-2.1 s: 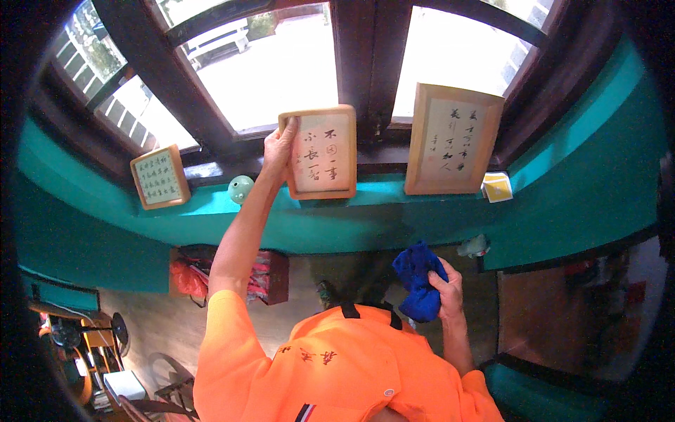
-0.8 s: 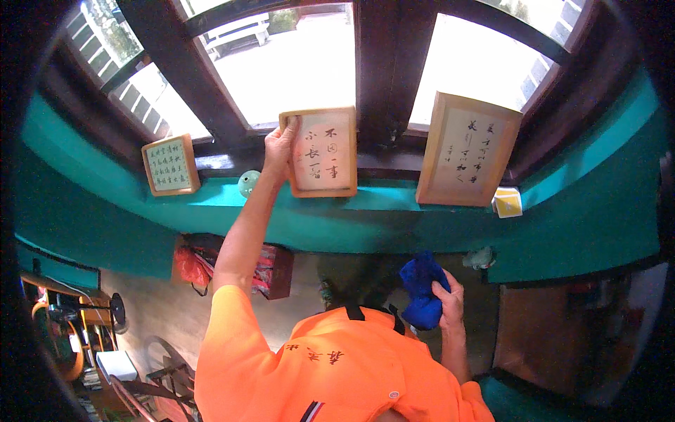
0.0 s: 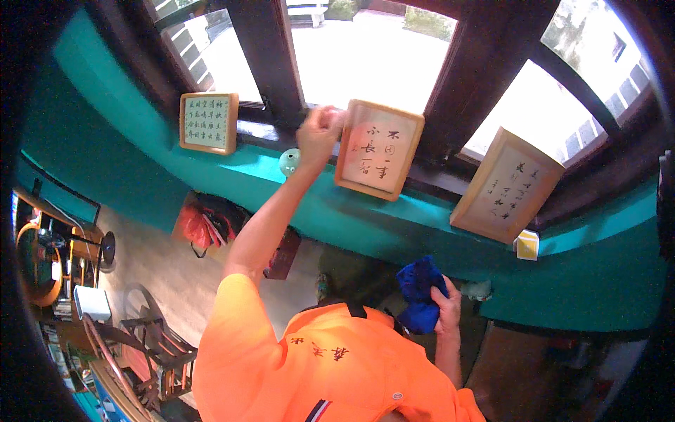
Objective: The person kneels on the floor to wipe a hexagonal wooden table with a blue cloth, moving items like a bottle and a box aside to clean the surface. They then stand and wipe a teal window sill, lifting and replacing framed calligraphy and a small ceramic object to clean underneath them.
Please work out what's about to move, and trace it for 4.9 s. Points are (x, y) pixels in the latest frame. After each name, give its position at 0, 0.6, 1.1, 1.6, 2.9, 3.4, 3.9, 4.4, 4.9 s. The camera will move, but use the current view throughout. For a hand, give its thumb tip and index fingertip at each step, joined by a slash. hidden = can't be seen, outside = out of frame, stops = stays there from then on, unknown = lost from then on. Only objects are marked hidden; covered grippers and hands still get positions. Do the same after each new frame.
blue cloth: (420, 293) (388, 290) (274, 179) (283, 169) (275, 188) (306, 272) (268, 176) (289, 199) (270, 189)
small round pale green ceramic pot: (290, 162) (294, 162) (227, 189) (218, 200) (222, 180) (290, 163) (280, 173) (267, 186) (276, 175)
left hand: (339, 113)/(332, 109) (310, 173)/(286, 146) (242, 198)/(223, 174) (228, 209)/(215, 185) (239, 190)/(221, 163) (301, 174)/(288, 144) (291, 201)/(273, 156) (274, 209)/(266, 164) (276, 219)/(265, 162)
right hand: (430, 289)/(432, 274) (395, 283)/(392, 266) (280, 188)/(277, 164) (284, 174)/(282, 161) (285, 191)/(282, 170) (308, 265)/(310, 248) (275, 198)/(268, 179) (296, 174)/(294, 169) (268, 212)/(260, 193)

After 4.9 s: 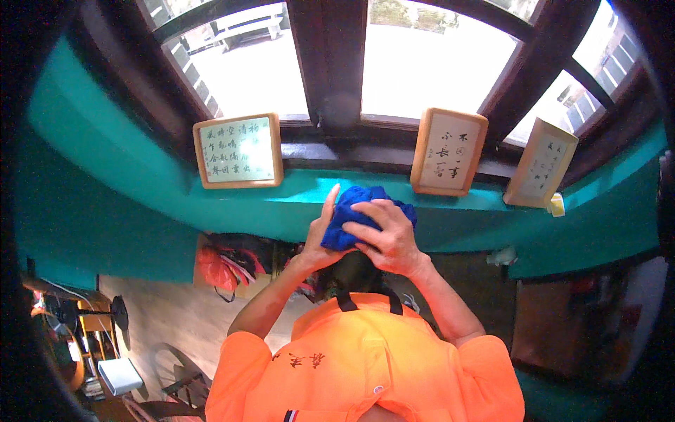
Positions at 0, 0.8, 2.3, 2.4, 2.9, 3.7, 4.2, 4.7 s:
blue cloth: (361, 214) (397, 267) (361, 281) (361, 281) (344, 285) (257, 147) (235, 141) (233, 121)
wide wooden calligraphy frame with dense writing: (238, 151) (238, 151) (252, 154) (246, 158) (199, 258) (209, 290) (194, 294) (203, 292)
small round pale green ceramic pot: (350, 197) (349, 179) stops
left hand: (362, 244)/(336, 186) (362, 195)/(337, 166) (211, 151)/(216, 160) (206, 157)/(212, 164) (164, 278)/(169, 273) (174, 297)/(177, 293) (167, 308)/(171, 305) (174, 304)/(178, 302)
right hand: (362, 239)/(353, 222) (403, 255)/(400, 241) (369, 270)/(365, 255) (369, 269)/(365, 255) (345, 271)/(338, 260) (258, 161)/(250, 145) (231, 155)/(224, 140) (238, 133)/(221, 123)

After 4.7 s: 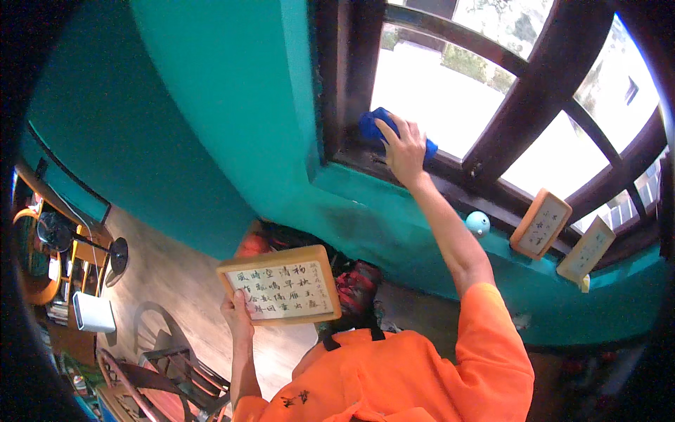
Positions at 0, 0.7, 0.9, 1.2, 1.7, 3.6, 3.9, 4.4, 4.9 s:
blue cloth: (390, 131) (351, 177) (353, 182) (461, 230) (471, 310) (443, 311) (443, 319) (441, 322) (437, 325)
wide wooden calligraphy frame with dense writing: (280, 286) (273, 292) (280, 283) (320, 239) (379, 184) (409, 171) (408, 169) (405, 167) (401, 163)
left hand: (240, 290)/(243, 287) (234, 301)/(236, 300) (238, 288)/(240, 287) (272, 234)/(272, 234) (344, 166)/(342, 168) (378, 150)/(376, 157) (379, 149)/(375, 154) (375, 147)/(368, 153) (371, 146)/(364, 149)
right hand: (388, 144)/(378, 127) (340, 183)/(337, 168) (349, 178)/(348, 164) (480, 226)/(475, 202) (490, 309)/(492, 290) (468, 302)/(454, 289) (465, 312)/(453, 296) (461, 316)/(448, 301) (455, 320)/(445, 304)

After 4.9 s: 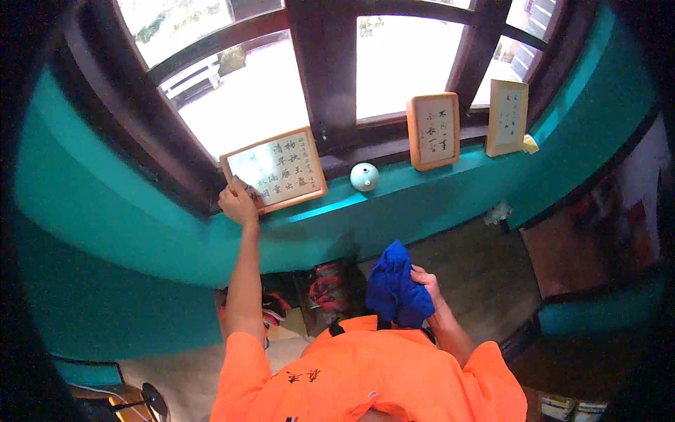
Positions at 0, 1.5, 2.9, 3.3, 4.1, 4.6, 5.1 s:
blue cloth: (398, 286) (492, 310) (523, 246) (527, 247) (522, 250) (527, 255) (530, 246)
small upright wooden calligraphy frame: (433, 131) (433, 131) (415, 135) (420, 134) (432, 131) stops
left hand: (237, 178)/(236, 183) (413, 246)/(411, 244) (391, 122)/(381, 128) (392, 135)/(375, 131) (478, 194)/(477, 190) (479, 131)/(467, 122) (484, 152)/(480, 136)
right hand: (410, 271)/(392, 263) (505, 294)/(491, 293) (534, 235)/(520, 232) (538, 236)/(526, 233) (536, 241)/(525, 238) (541, 250)/(531, 244) (543, 238)/(533, 233)

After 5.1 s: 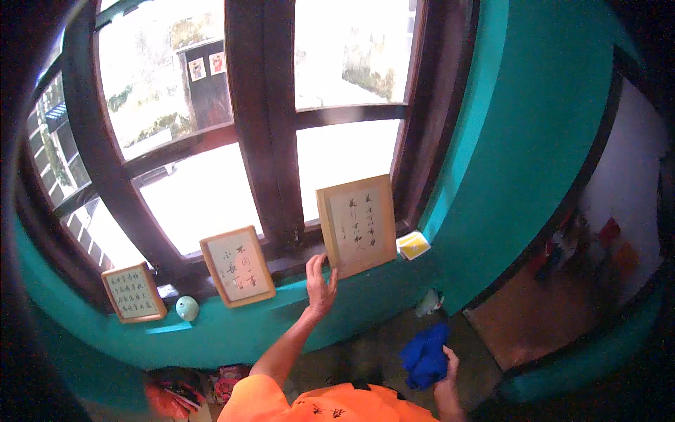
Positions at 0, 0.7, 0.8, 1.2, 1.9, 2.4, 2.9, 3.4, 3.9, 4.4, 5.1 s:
blue cloth: (425, 357) outside (467, 3) (432, 151) (345, 155) (265, 165) (250, 112) (258, 28) (232, 59) (232, 174) (208, 172)
left hand: (332, 270)/(321, 254) (339, 279)/(329, 254) (340, 282)/(329, 258) (336, 280)/(325, 257) (340, 278)/(329, 256) (339, 278)/(328, 254) (339, 278)/(328, 257) (342, 276)/(330, 253) (336, 276)/(321, 252) (342, 274)/(326, 250) (345, 274)/(327, 250)
right hand: (442, 346)/(431, 340) outside (446, 7)/outside (413, 157)/(409, 144) outside (264, 186)/(249, 184) (229, 141)/(230, 134) (249, 51)/(232, 45) (230, 81)/(216, 77) (228, 200)/(225, 197) (200, 191)/(194, 191)

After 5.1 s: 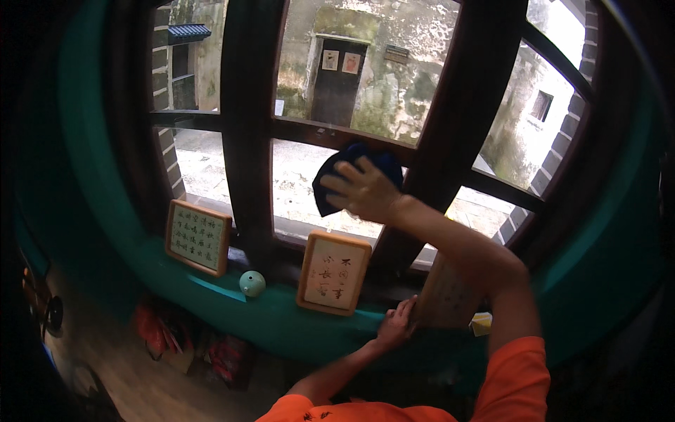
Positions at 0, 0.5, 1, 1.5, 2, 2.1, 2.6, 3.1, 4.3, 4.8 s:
blue cloth: (356, 175) (320, 94) (343, 20) (295, 184) outside outside (247, 191) (202, 49) (175, 32) (172, 150)
left hand: (415, 323)/(412, 295) (413, 324)/(409, 296) (416, 328)/(413, 302) (380, 350)/(380, 328) (238, 302)/(227, 287) (207, 287)/(195, 274) (184, 263)/(171, 256) (196, 263)/(179, 256) stops
right hand: (339, 190)/(332, 185) (305, 109)/(295, 97) (330, 32)/(315, 21) (283, 207)/(278, 205) (270, 4)/outside outside (240, 208)/(228, 200) (200, 49)/(187, 41) (157, 13)/(155, 4) (163, 170)/(156, 166)

